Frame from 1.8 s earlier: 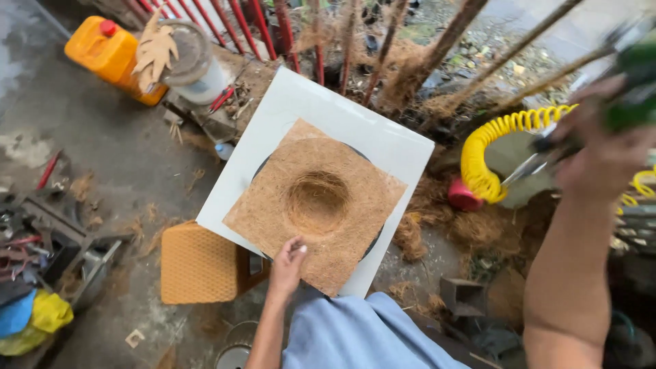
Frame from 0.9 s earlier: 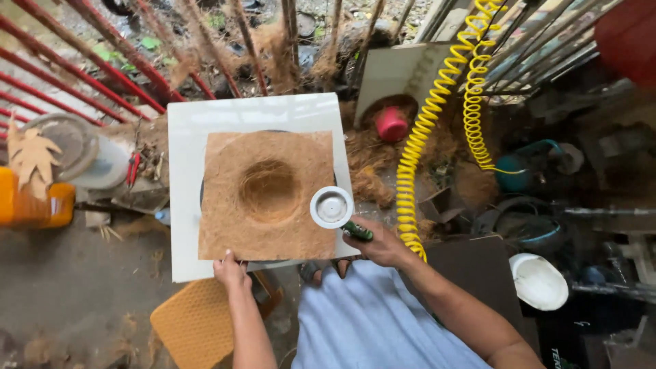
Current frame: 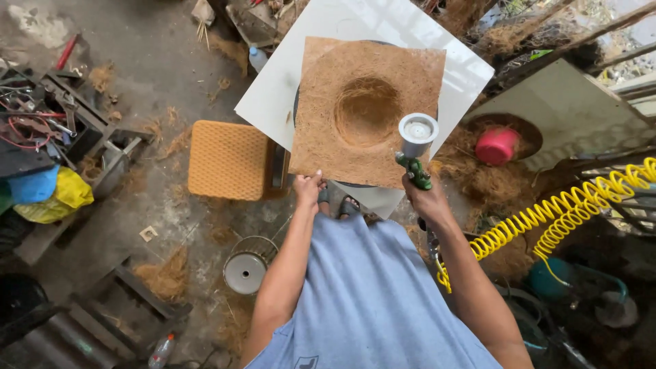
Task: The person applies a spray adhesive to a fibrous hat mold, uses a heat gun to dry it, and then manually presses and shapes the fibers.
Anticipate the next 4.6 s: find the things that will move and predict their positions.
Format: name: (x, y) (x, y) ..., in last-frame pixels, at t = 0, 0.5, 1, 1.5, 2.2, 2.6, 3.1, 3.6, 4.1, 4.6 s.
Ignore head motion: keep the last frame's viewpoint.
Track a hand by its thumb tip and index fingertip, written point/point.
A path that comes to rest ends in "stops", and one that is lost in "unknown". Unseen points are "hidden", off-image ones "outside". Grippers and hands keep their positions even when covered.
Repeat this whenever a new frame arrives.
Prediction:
square brown fiber mat on round black hat mold: (367, 112) (366, 113) (368, 114) (367, 117) (364, 133) (365, 133) (373, 138) (372, 138) (374, 133) (361, 128)
green spray gun with silver cup: (414, 152) (426, 136) (401, 153) (411, 155) (384, 172) (382, 177) (391, 184) (411, 171) (411, 186) (384, 174)
left hand: (321, 170)/(313, 170) (324, 179)/(311, 177) (312, 137)/(294, 123) (324, 178)/(316, 171) (302, 198)/(303, 194) (305, 142)/(301, 135) (327, 160)/(317, 156) (329, 161)/(323, 153) (328, 174)/(325, 168) (305, 130)/(293, 115)
right hand: (402, 176)/(406, 195) (407, 163)/(410, 182) (383, 173)/(383, 189) (388, 167)/(379, 179) (366, 186)/(362, 197) (363, 193)/(359, 205) (372, 194)/(367, 205) (389, 181)/(382, 193) (386, 194)/(379, 201) (372, 197)/(373, 208)

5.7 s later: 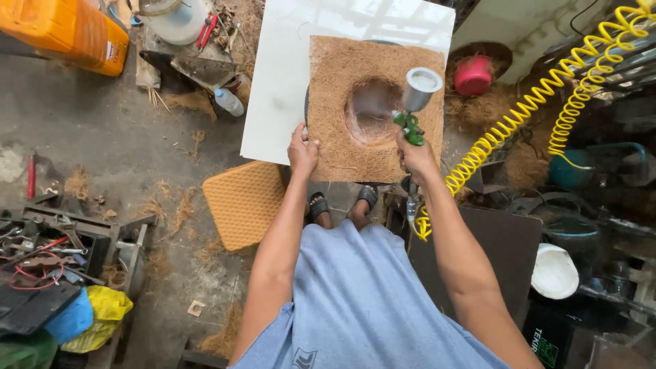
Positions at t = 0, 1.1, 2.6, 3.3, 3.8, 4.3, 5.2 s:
square brown fiber mat on round black hat mold: (374, 110) (365, 139) (408, 116) (401, 118) (400, 120) (405, 126) (407, 120)
green spray gun with silver cup: (413, 111) (405, 143) (464, 124) (442, 131) (436, 159) (460, 166) (472, 134)
left hand: (315, 141)/(303, 121) (331, 157)/(315, 152) (373, 150)/(364, 148) (358, 151)/(351, 148) (355, 161)/(348, 159) (361, 170)/(353, 163) (378, 176)/(367, 160)
right hand: (399, 132)/(400, 144) (393, 155)/(398, 141) (449, 146)/(452, 157) (426, 151)/(423, 163) (423, 182)/(426, 196) (442, 184)/(445, 192) (451, 155)/(452, 163)

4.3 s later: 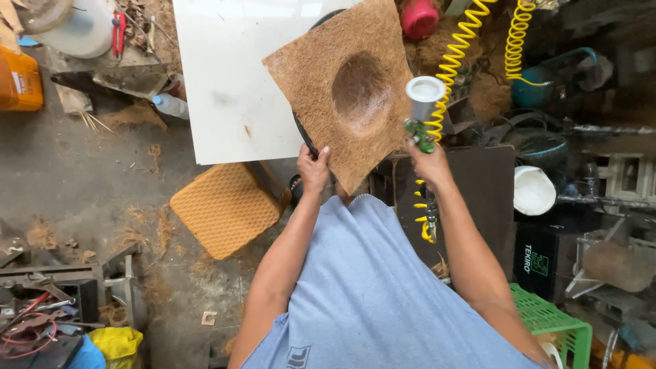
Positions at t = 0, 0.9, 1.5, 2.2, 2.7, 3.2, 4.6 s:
square brown fiber mat on round black hat mold: (357, 92) (356, 85) (327, 52) (327, 53) (327, 53) (327, 53) (341, 26)
green spray gun with silver cup: (421, 119) (426, 83) (483, 101) (513, 115) (488, 111) (426, 97) (393, 44)
left hand: (326, 147)/(317, 142) (344, 149)/(329, 136) (335, 125)/(319, 123) (349, 180)/(346, 190) (313, 189)/(310, 182) (319, 171)/(316, 163) (373, 106)/(364, 106)
right hand: (409, 141)/(413, 148) (411, 110)/(413, 117) (456, 113)/(450, 110) (480, 113)/(483, 105) (458, 115)/(456, 109) (409, 120)/(412, 127) (410, 61)/(406, 60)

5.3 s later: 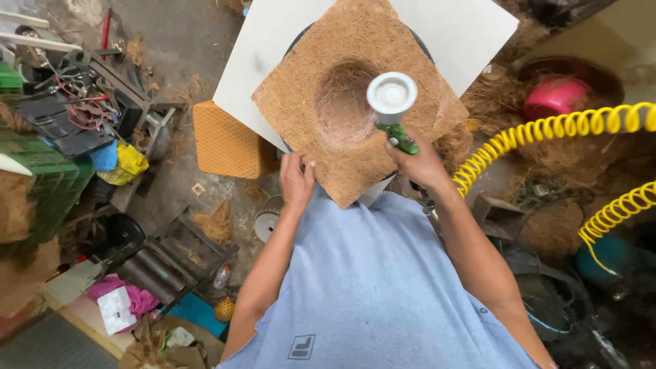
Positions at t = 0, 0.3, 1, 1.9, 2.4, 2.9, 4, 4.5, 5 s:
green spray gun with silver cup: (393, 115) (512, 100) (545, 116) hidden hidden hidden hidden hidden hidden
left hand: (313, 165)/(306, 156) (331, 160)/(323, 143) (322, 151)/(313, 128) (373, 169)/(371, 141) (374, 171)/(371, 145) (383, 165)/(385, 139) outside outside outside
right hand: (387, 148)/(391, 141) (475, 116)/(481, 116) (507, 129)/(513, 129) unknown

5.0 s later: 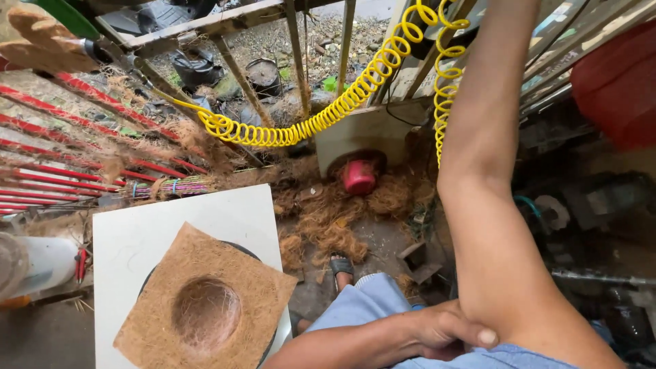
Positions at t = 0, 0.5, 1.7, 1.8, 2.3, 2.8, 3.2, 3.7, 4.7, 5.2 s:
black rubber mallet: hidden hidden (211, 311) (207, 322) (196, 324) (192, 333) (212, 305) (181, 324) (174, 316) (172, 357)
left hand: (491, 339)/(493, 341) (350, 278)/(347, 262) (230, 349)/(210, 348) (227, 352)/(202, 349) (216, 362)/(193, 352) (221, 357)/(199, 349) (229, 353)/(209, 341) (239, 347)/(221, 336) stops

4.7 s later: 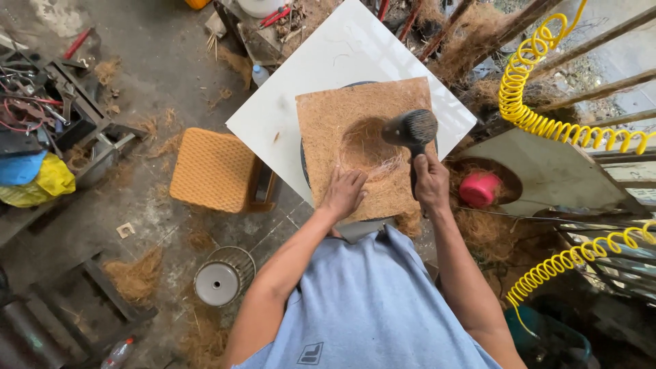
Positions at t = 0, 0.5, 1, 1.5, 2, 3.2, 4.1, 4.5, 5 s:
black rubber mallet: (414, 132) (382, 155) (405, 148) (393, 130) (387, 156) (411, 142) (373, 152) (406, 147) (400, 142)
left hand: (366, 195)/(367, 176) (367, 196)/(368, 178) (380, 192)/(378, 171) (382, 194)/(380, 169) (380, 198)/(376, 182) (379, 201)/(379, 180) (376, 203)/(378, 182) (386, 195)/(380, 171) (389, 200)/(385, 178)
right hand: (420, 154)/(408, 164) (392, 171)/(389, 181) (411, 166)/(409, 180) (403, 153)/(392, 163) (398, 174)/(398, 188) (417, 161)/(415, 175) (386, 166)/(385, 176) (414, 167)/(413, 179) (406, 160)/(409, 175)

